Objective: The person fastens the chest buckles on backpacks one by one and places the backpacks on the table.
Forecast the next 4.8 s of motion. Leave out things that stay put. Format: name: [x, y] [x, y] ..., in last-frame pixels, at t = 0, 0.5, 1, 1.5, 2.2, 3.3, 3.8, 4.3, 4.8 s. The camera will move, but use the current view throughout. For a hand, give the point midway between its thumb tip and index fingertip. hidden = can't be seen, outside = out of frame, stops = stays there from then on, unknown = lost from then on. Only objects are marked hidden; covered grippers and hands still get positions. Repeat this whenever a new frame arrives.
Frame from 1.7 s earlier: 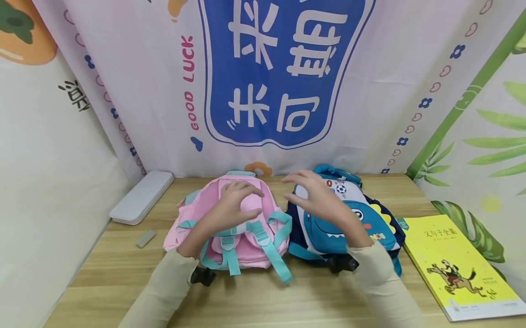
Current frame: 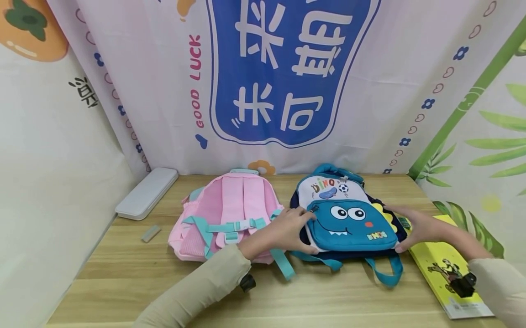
blue dinosaur backpack: [347, 216] [347, 216] [347, 214] [348, 211] [350, 208] [356, 206] [356, 201] [352, 194] [345, 192]
left hand: [309, 233] [310, 233] [310, 235] [310, 235] [313, 237] [322, 240] [325, 238] [332, 231] [323, 215]
right hand: [381, 227] [380, 229] [381, 225] [384, 212] [386, 196] [377, 183] [363, 180] [338, 171] [325, 169]

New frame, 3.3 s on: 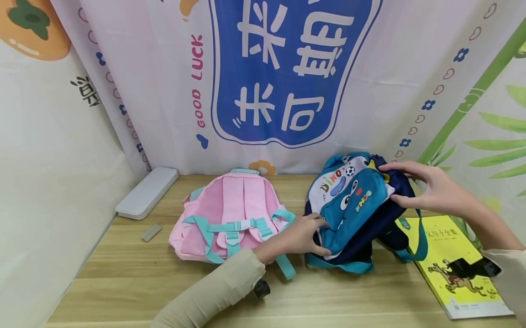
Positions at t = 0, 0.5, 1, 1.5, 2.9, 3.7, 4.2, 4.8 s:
blue dinosaur backpack: [357, 206] [356, 201] [353, 194] [346, 192] [337, 192] [323, 196] [322, 202] [330, 207]
left hand: [323, 240] [326, 238] [333, 231] [324, 215] [319, 173] [295, 171] [290, 187] [293, 204]
right hand: [378, 184] [364, 181] [339, 171] [326, 169] [320, 173] [337, 192] [336, 211] [347, 224]

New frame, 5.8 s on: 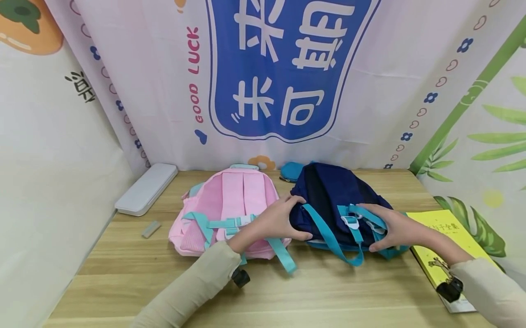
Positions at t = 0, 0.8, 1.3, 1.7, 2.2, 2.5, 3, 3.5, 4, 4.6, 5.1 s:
left hand: [302, 217] [302, 226] [303, 226] [314, 220] [337, 214] [344, 215] [346, 213] [345, 217] [345, 216] stops
right hand: [354, 226] [360, 226] [360, 227] [360, 227] [358, 227] [355, 224] [351, 219] [352, 220] [354, 219] stops

